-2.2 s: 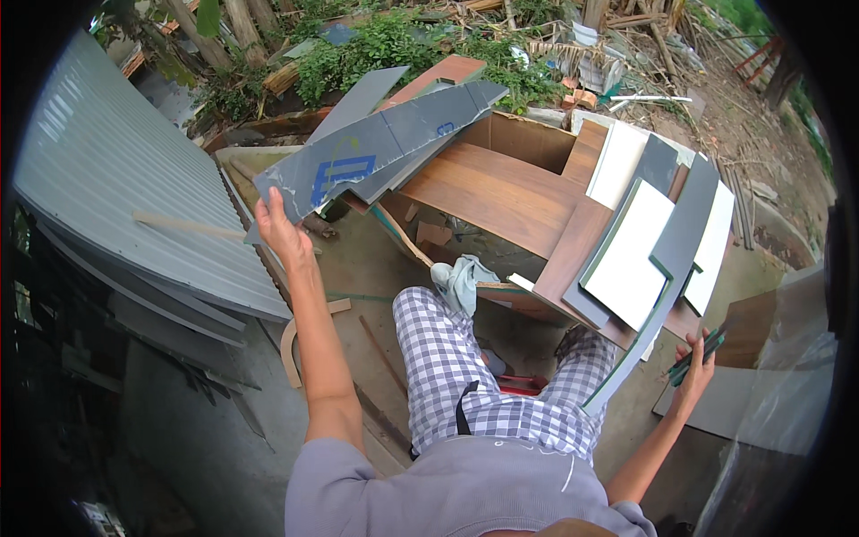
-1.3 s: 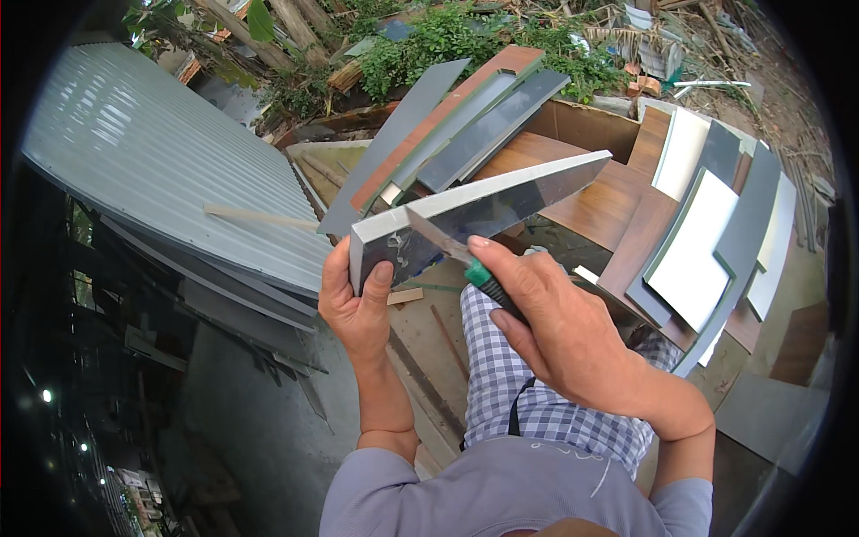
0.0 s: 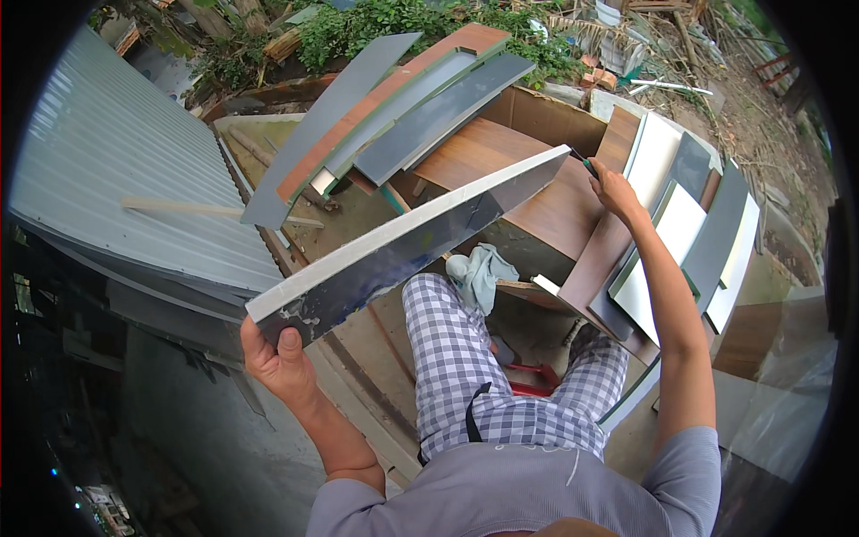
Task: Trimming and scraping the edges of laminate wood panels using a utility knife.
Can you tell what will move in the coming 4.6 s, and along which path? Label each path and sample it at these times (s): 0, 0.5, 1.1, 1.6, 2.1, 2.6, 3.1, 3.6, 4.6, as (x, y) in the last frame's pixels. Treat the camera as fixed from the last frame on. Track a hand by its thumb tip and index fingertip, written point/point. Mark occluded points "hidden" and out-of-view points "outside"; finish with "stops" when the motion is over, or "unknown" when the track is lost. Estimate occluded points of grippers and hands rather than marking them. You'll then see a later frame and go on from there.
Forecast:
green and black utility knife: (588, 164) (581, 162) outside outside (702, 16) (664, 120) (583, 74) (524, 199) (508, 223)
gray panel with blue logo: (419, 239) (393, 213) (501, 60) (515, 71) (504, 82) (490, 75) (465, 75) (477, 88) (364, 139)
left hand: (287, 333)/(263, 299) (213, 242)/(193, 207) outside outside (568, 7)/outside outside outside outside (189, 74)/(189, 88)

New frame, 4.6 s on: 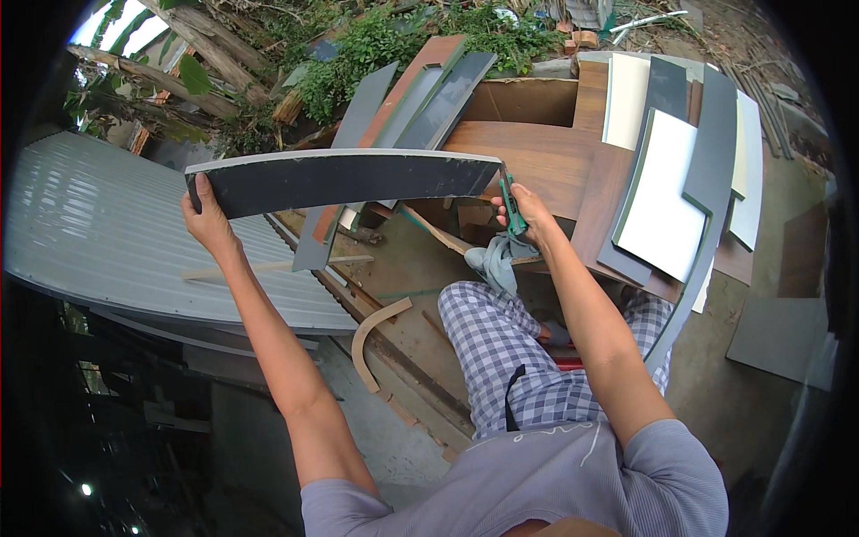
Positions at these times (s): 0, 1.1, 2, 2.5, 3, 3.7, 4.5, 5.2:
green and black utility knife: (511, 209) (490, 253) (641, 136) (721, 131) (696, 162) (778, 293) (776, 310) (771, 310)
gray panel with blue logo: (349, 179) (381, 191) (594, 179) (649, 185) stops
plain gray panel: (436, 114) (436, 114) (436, 114) (436, 114) (436, 114) (436, 114) (427, 134) (426, 163)
left hand: (200, 174)/(206, 182) (243, 231)/(254, 252) (530, 290)/(534, 281) (601, 269)/(607, 273) (583, 289)/(584, 293) (375, 194)/(395, 204) (400, 193)/(407, 196) (359, 230)/(367, 225)
right hand: (513, 183)/(501, 187) (479, 231)/(479, 240) (620, 128)/(621, 137) (706, 130)/(704, 136) (694, 174)/(704, 171) (770, 283)/(764, 284) (769, 303)/(762, 307) (766, 301)/(759, 309)

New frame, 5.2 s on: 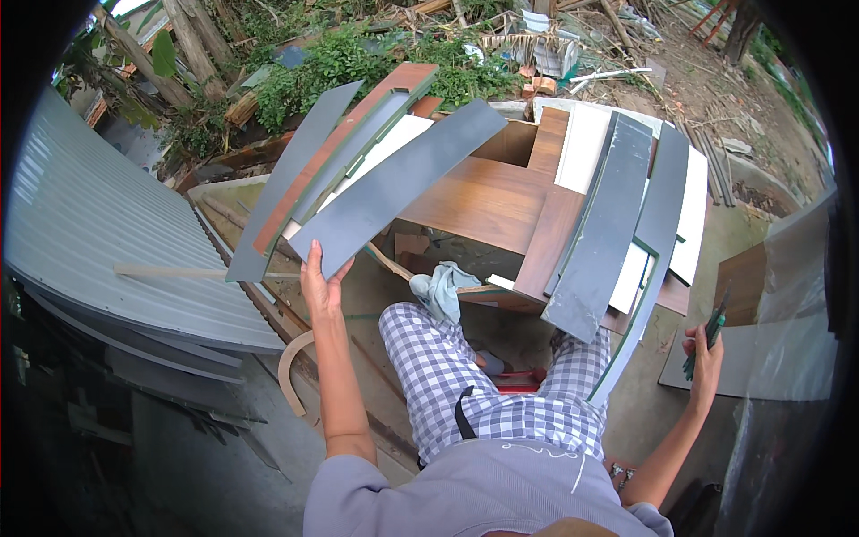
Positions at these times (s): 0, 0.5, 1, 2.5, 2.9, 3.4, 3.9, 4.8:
green and black utility knife: (710, 332) (585, 238) (382, 317) (537, 177) (530, 182) (514, 195) (464, 221) (395, 260)
plain gray panel: (396, 183) (389, 251) (416, 252) (378, 264) (376, 269) (390, 271) (366, 246) (365, 251)
left hand: (315, 242)/(320, 238) (318, 308)/(310, 294) (348, 327)/(329, 310) (317, 342)/(307, 328) (308, 335)/(298, 317) (349, 381)/(299, 300) (300, 331)/(276, 320) (307, 343)/(284, 328)
right hand: (705, 325)/(697, 332) (597, 271)/(590, 222) (459, 329)/(396, 299) (540, 180)/(534, 179) (543, 188)/(538, 183) (523, 208)/(516, 182) (488, 249)/(470, 205) (454, 271)/(399, 252)

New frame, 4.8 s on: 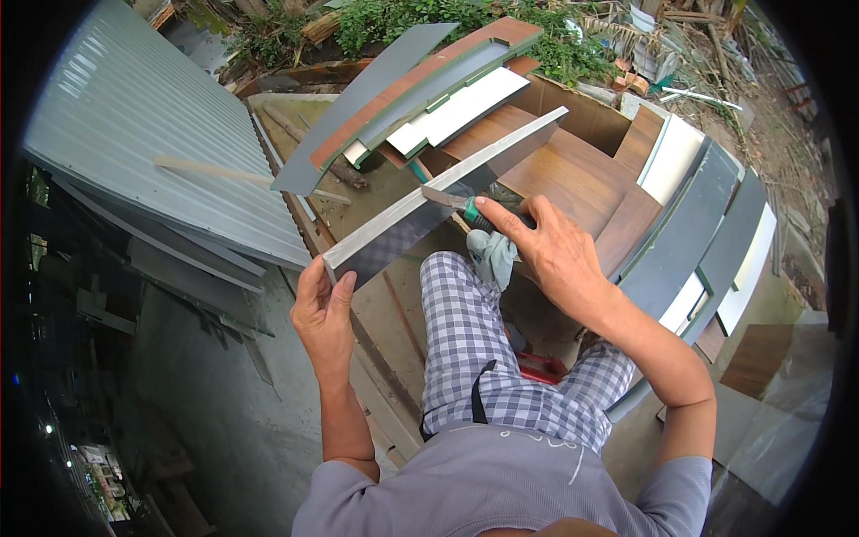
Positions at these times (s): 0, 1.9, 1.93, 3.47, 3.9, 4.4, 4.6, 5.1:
green and black utility knife: (474, 209) outside outside (731, 405) (720, 395) (704, 414) (702, 391) (711, 395)
plain gray panel: (450, 191) (609, 18) (631, 24) (594, 32) (725, 213) (707, 245) (694, 237) (699, 244)
left hand: (349, 275)/(328, 252) outside outside (549, 42)/(534, 42) (713, 130)/(695, 145) (710, 204)/(691, 193) (705, 207)/(694, 181) (520, 130)/(506, 130)
right hand: (531, 240)/(484, 203) (727, 53)/outside (734, 54)/outside (721, 418)/(738, 398) (712, 410)/(727, 393) (694, 427)/(709, 413) (693, 406)/(708, 389) (708, 401)/(720, 388)

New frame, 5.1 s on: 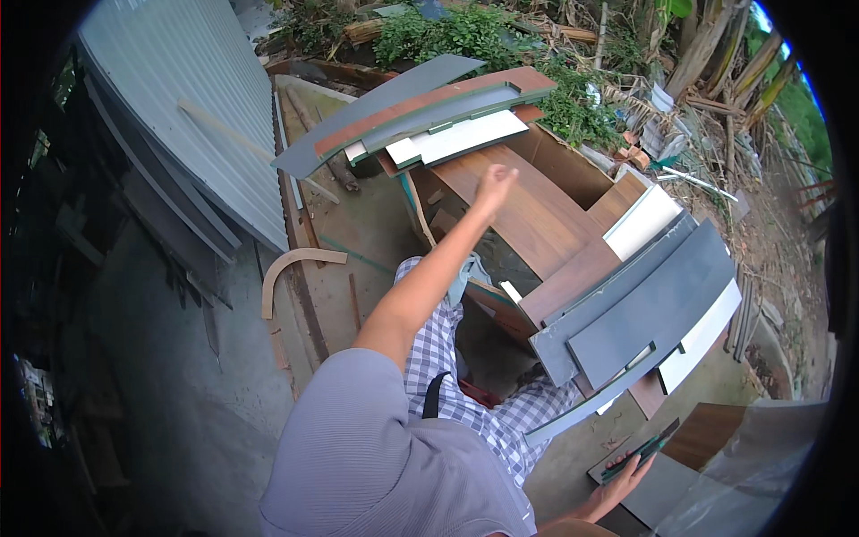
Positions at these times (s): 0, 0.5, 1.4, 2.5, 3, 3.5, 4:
green and black utility knife: (643, 450) (673, 434) (662, 408) (674, 404) (335, 262) (460, 203) (558, 158)
long reddish-brown notched panel: (429, 103) (429, 103) (426, 105) (476, 138) (417, 199) (401, 192) (405, 161)
left hand: (514, 170)/(503, 169) (319, 167)/(344, 175) (322, 148)/(332, 151) (235, 165)/(244, 122) (275, 270)/(279, 233) (244, 275)/(251, 229) (233, 269)/(244, 236)
right hand: (638, 453)/(653, 446) (672, 427)/(690, 421) (652, 415)/(672, 407) (665, 411)/(680, 404) (436, 321)/(365, 250) (517, 254)/(484, 200) (574, 179)/(565, 152)

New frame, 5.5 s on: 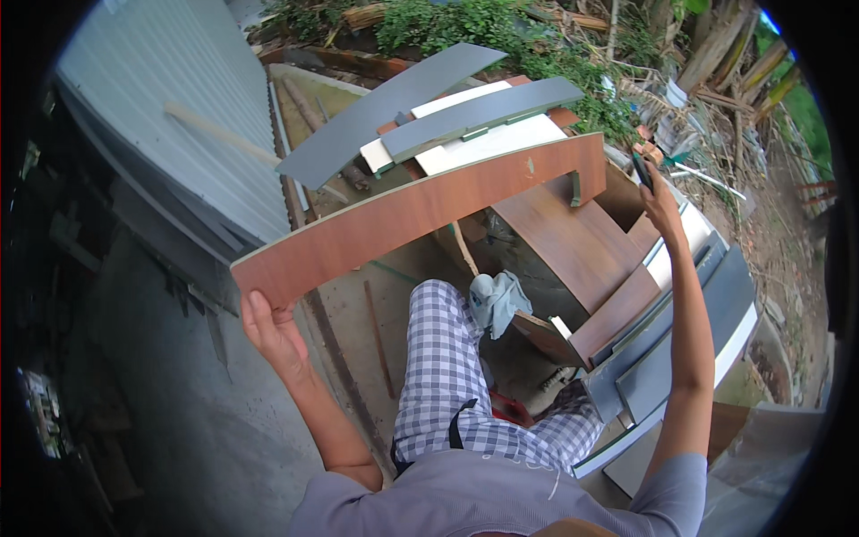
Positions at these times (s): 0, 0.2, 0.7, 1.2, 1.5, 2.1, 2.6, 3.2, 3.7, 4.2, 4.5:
green and black utility knife: (640, 168) (629, 157) (683, 178) (714, 202) (727, 174) hidden hidden (561, 134) (566, 163) (583, 165) (584, 168)
long reddish-brown notched panel: (429, 204) (411, 243) (502, 301) (540, 337) (549, 56) outside outside (481, 46) (466, 43) (499, 22) (527, 19)
left hand: (252, 295)/(255, 266) (265, 321)/(227, 285) (385, 391)/(369, 402) (195, 480)/(134, 488) unknown
right hand: (643, 187)/(647, 164) (638, 185)/(636, 147) (684, 217)/(691, 173) (710, 238)/(721, 200) (723, 227)/(734, 178) unknown

